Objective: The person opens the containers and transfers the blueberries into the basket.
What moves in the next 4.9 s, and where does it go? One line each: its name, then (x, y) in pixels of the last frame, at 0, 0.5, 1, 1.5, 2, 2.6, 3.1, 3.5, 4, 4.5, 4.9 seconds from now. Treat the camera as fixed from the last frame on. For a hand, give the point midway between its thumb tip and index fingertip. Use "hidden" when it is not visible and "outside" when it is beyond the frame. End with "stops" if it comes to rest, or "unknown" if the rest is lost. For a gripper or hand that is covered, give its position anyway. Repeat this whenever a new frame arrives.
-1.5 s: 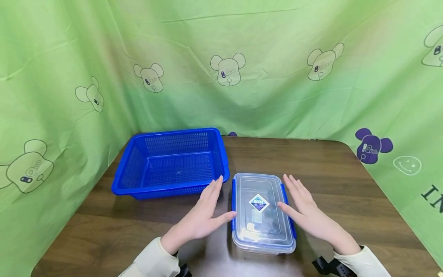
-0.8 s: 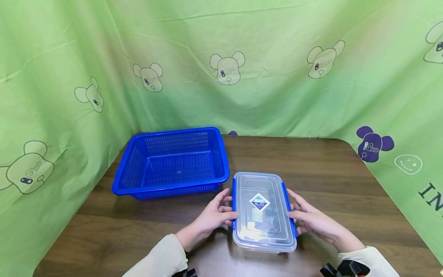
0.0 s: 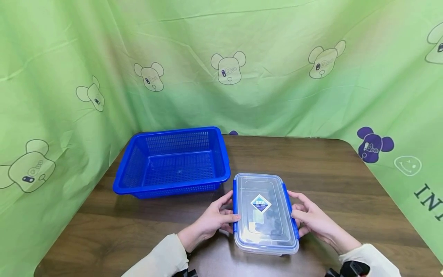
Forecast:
left hand: (249, 203) (249, 204) (249, 204) (249, 204) (249, 205) (247, 204) (251, 201) (249, 201) (246, 207) (242, 212) (239, 204)

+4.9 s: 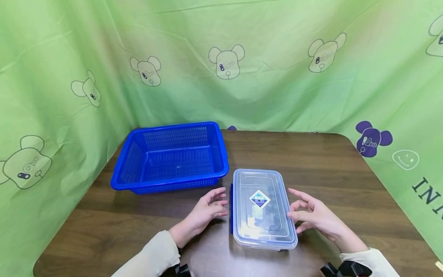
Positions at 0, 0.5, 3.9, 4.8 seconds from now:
clear plastic lid with diamond label: (263, 207) (263, 208) (331, 211) (327, 210)
left hand: (238, 200) (246, 209) (323, 199) (299, 170)
right hand: (301, 202) (301, 208) (379, 215) (357, 187)

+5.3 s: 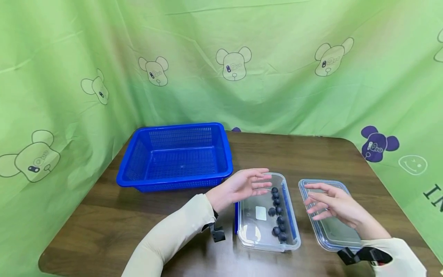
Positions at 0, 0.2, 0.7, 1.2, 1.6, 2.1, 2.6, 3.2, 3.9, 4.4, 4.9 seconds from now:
blueberry: (272, 212) (272, 212) (272, 212) (272, 212) (272, 213) (272, 214) (275, 210) (275, 188) (250, 150) (223, 140) (205, 142)
left hand: (279, 172) (276, 177) (281, 185) (287, 206) (285, 210) (285, 212) (286, 209) (285, 189) (260, 151) (234, 141) (216, 143)
right hand: (320, 191) (306, 195) (300, 202) (300, 203) stops

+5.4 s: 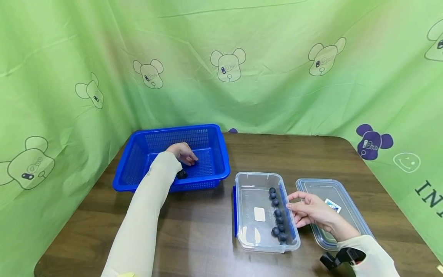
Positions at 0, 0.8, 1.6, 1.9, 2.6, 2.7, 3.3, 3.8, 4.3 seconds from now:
left hand: (209, 160) (210, 153) (235, 144) (253, 156) (275, 202) (277, 206) (285, 227) (285, 231) (287, 227)

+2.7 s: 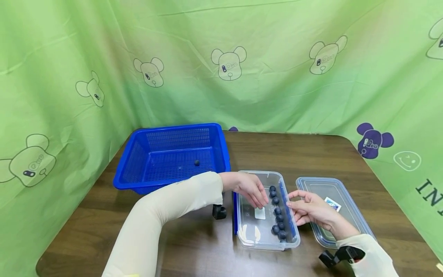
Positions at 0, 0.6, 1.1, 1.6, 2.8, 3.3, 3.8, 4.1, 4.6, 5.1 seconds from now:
blueberry: (276, 229) (276, 229) (276, 231) (277, 228) (250, 163) (227, 144) (205, 142) (196, 147) (189, 164) (192, 164)
left hand: (278, 205) (286, 226) (286, 229) (287, 226) (262, 162) (238, 144) (216, 142) (208, 148) (202, 162) (201, 159)

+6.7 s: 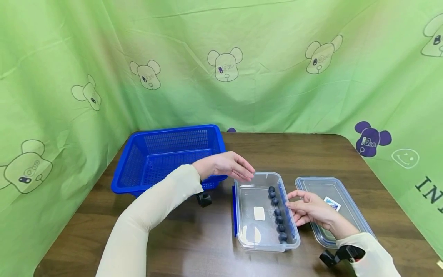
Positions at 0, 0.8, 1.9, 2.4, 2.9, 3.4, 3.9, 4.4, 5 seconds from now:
blueberry: (278, 212) (278, 212) (278, 213) (278, 213) (277, 205) (269, 192) (252, 174) (227, 154) (197, 142)
left hand: (263, 173) (284, 204) (287, 215) (288, 213) (287, 207) (280, 192) (262, 175) (238, 155) (208, 143)

